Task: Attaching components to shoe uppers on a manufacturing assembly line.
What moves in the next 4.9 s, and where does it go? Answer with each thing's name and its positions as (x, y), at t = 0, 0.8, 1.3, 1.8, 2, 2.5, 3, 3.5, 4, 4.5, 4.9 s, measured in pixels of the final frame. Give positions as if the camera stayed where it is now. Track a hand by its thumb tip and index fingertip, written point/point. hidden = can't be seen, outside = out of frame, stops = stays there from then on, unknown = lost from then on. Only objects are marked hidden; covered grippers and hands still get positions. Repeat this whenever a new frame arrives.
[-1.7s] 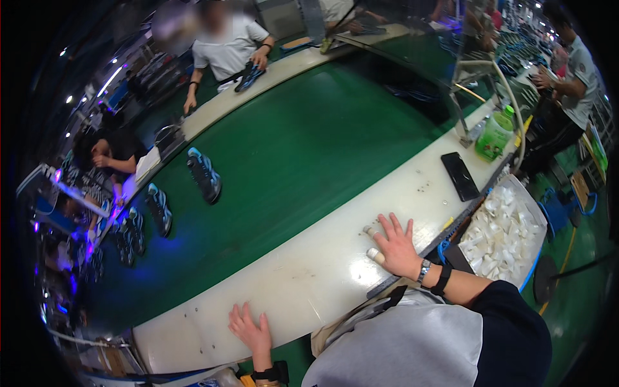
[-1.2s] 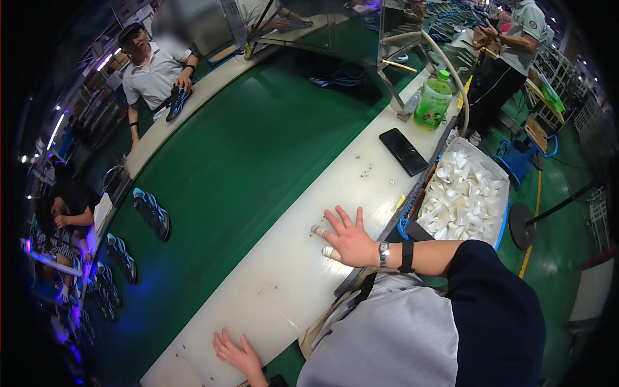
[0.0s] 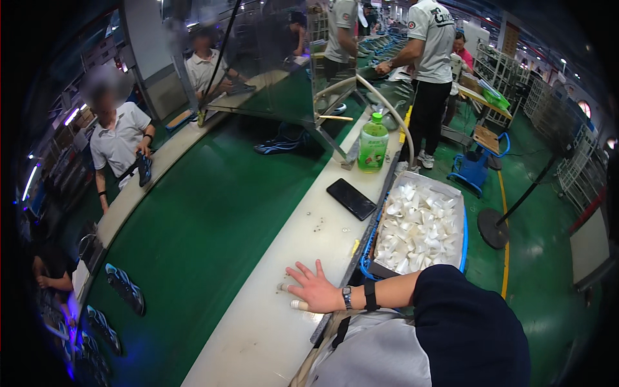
black sneaker with blue trim: (282, 141) (282, 141) (282, 141) (282, 141) (282, 141) (282, 141) (257, 152) (259, 183) (200, 306) (225, 374) (233, 382)
left hand: outside outside outside outside outside (218, 381)/(221, 379) (191, 375)/(193, 376) (250, 376)/(235, 359) (262, 349)/(244, 336) (275, 364)/(254, 349) (271, 365)/(252, 357)
right hand: (297, 303)/(291, 287) (303, 307)/(174, 194) (525, 305)/(436, 237) (491, 179)/(378, 116) (291, 211)/(239, 164) (271, 181)/(269, 171) (294, 152)/(286, 146) (269, 208)/(263, 207) (268, 304)/(256, 302) (276, 336)/(249, 324) (289, 347)/(245, 332)

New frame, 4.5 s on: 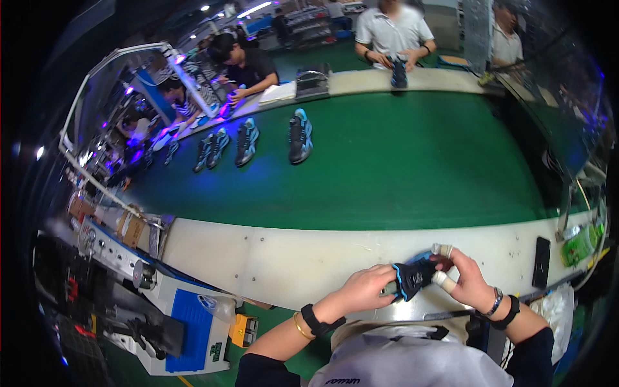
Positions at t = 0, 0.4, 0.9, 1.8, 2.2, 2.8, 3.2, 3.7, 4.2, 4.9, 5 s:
black sneaker with blue trim: (416, 275) (415, 279) (413, 282) (417, 278) (415, 279) (418, 279) (424, 278) (436, 265) (446, 271) (465, 277) (463, 273)
white plastic heel insert: hidden hidden hidden hidden hidden hidden hidden hidden hidden (495, 298) (445, 308)
left hand: (395, 297)/(400, 272) (391, 294)/(391, 274) (401, 295)/(401, 265) (404, 291)/(402, 269) (404, 292)/(401, 269) (411, 300)/(410, 263) (411, 299)/(407, 266) (400, 290)/(398, 258) (415, 292)/(418, 257) (434, 300)/(442, 271) (435, 311)/(441, 289)
right hand: (434, 285)/(434, 258) (422, 300)/(419, 257) (415, 296)/(408, 259) (419, 290)/(429, 273) (418, 290)/(433, 277) (420, 290)/(422, 270) (419, 294)/(427, 280) (410, 283)/(422, 271) (551, 307)/(556, 296) (501, 297)/(503, 273) (461, 310)/(461, 292)

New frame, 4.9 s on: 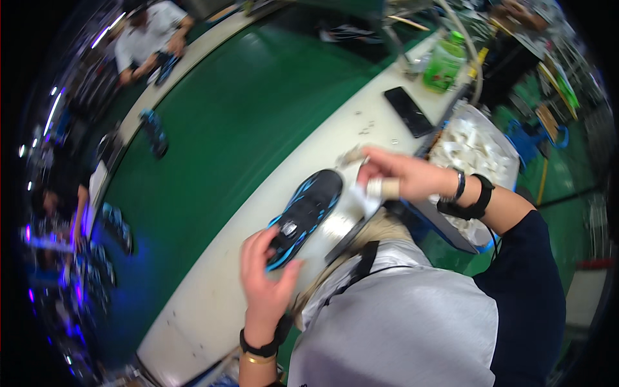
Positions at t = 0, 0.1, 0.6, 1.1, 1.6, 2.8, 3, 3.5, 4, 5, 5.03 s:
black sneaker with blue trim: (305, 216) (297, 215) (281, 234) (291, 231) (313, 231) (151, 132) stops
black, white and pale blue sneaker: (356, 34) (356, 34) (356, 34) (356, 34) (356, 34) (356, 34) (356, 34) (332, 40) (276, 111) (289, 252) (288, 253)
white plastic heel insert: (366, 198) (316, 258) (253, 261) (269, 259) (262, 260) hidden hidden hidden hidden hidden hidden
left hand: (300, 260)/(277, 232) (313, 267)/(295, 245) (248, 275)/(245, 270) (266, 259)/(256, 254) (256, 260)/(253, 252) (266, 296)/(244, 283) (268, 301)/(244, 286) (272, 310)/(246, 296) (265, 293)/(242, 281) (295, 274)/(262, 257) (294, 274)/(262, 257)
right hand: (371, 192)/(351, 168) (332, 247)/(315, 232) (279, 265)/(245, 254) (271, 256)/(249, 243) (344, 203)/(339, 201) (281, 79)/(292, 61) (323, 63)/(340, 46) (334, 44)/(345, 21) (281, 108)/(277, 84) (298, 265)/(266, 250) (296, 265)/(265, 250)

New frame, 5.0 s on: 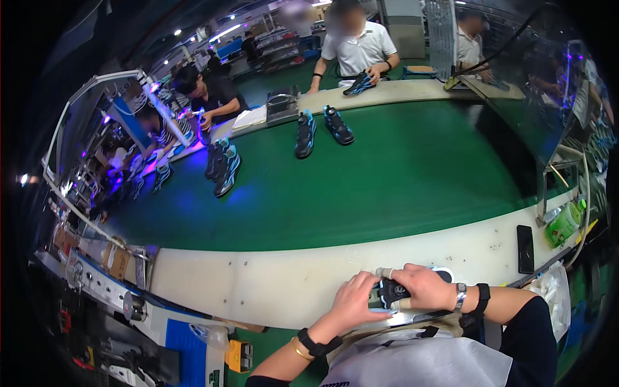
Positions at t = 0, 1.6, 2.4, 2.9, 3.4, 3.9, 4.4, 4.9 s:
black, white and pale blue sneaker: (404, 290) (394, 289) (411, 280) (395, 285) (414, 281) (419, 277) (417, 268) (426, 266)
left hand: (390, 308)/(380, 280) (394, 307)/(385, 276) (379, 310)/(367, 278) (363, 313)/(354, 288) (393, 315)/(390, 290) (396, 314)/(397, 289) (394, 292)/(391, 265) (382, 286)/(380, 267)
right hand: (398, 303)/(390, 277) (409, 294)/(406, 279) (387, 297)/(395, 285) (380, 300)/(391, 265) (432, 270)/(431, 251) (445, 268)/(442, 249) (424, 281)/(419, 256) (395, 283)/(403, 268)

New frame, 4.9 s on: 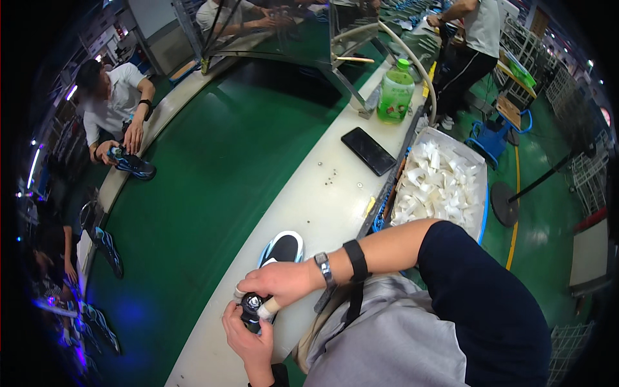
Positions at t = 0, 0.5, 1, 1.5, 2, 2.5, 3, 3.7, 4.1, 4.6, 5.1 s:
black, white and pale blue sneaker: (271, 276) (272, 278) (275, 284) (268, 288) (261, 290) (256, 299) (272, 292) (263, 299) (228, 295) (219, 306) (209, 303)
white plastic heel insert: hidden hidden (416, 175) (299, 259) (237, 340) (236, 337) (245, 329) (248, 327) (216, 304) (211, 323) hidden
left hand: (262, 319)/(242, 308) (260, 313)/(241, 303) (264, 315)/(241, 303) (248, 328)/(239, 319) (248, 336)/(229, 325) (243, 332)/(233, 324) (239, 331)/(243, 320) (258, 329)/(248, 317) (193, 338)/(193, 327) (158, 359)/(160, 356) (150, 351)/(147, 349)
right hand: (265, 310)/(258, 292) (321, 265)/(301, 254) (426, 180)/(418, 173) (311, 261)/(290, 242) (251, 340)/(223, 332) (247, 334)/(225, 327) (250, 329)/(234, 328) (285, 314)/(249, 300) (246, 309)/(222, 281) (237, 331)/(210, 303) (183, 243)/(176, 228)

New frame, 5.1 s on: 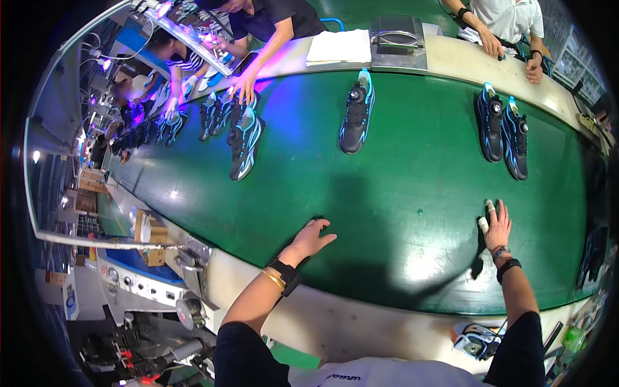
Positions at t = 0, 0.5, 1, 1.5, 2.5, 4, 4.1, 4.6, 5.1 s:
black sneaker with blue trim: (246, 145) (246, 136) (300, 156) (305, 161) (313, 161) (379, 164) (383, 167) (378, 170) (371, 168)
left hand: (335, 238)/(327, 223) (251, 148)/(227, 144) (287, 174)/(279, 148) (279, 151)/(280, 151) (298, 179)/(291, 154) (364, 158)/(363, 153) (366, 159)/(367, 158) (356, 150)/(358, 154) (352, 148)/(352, 152)

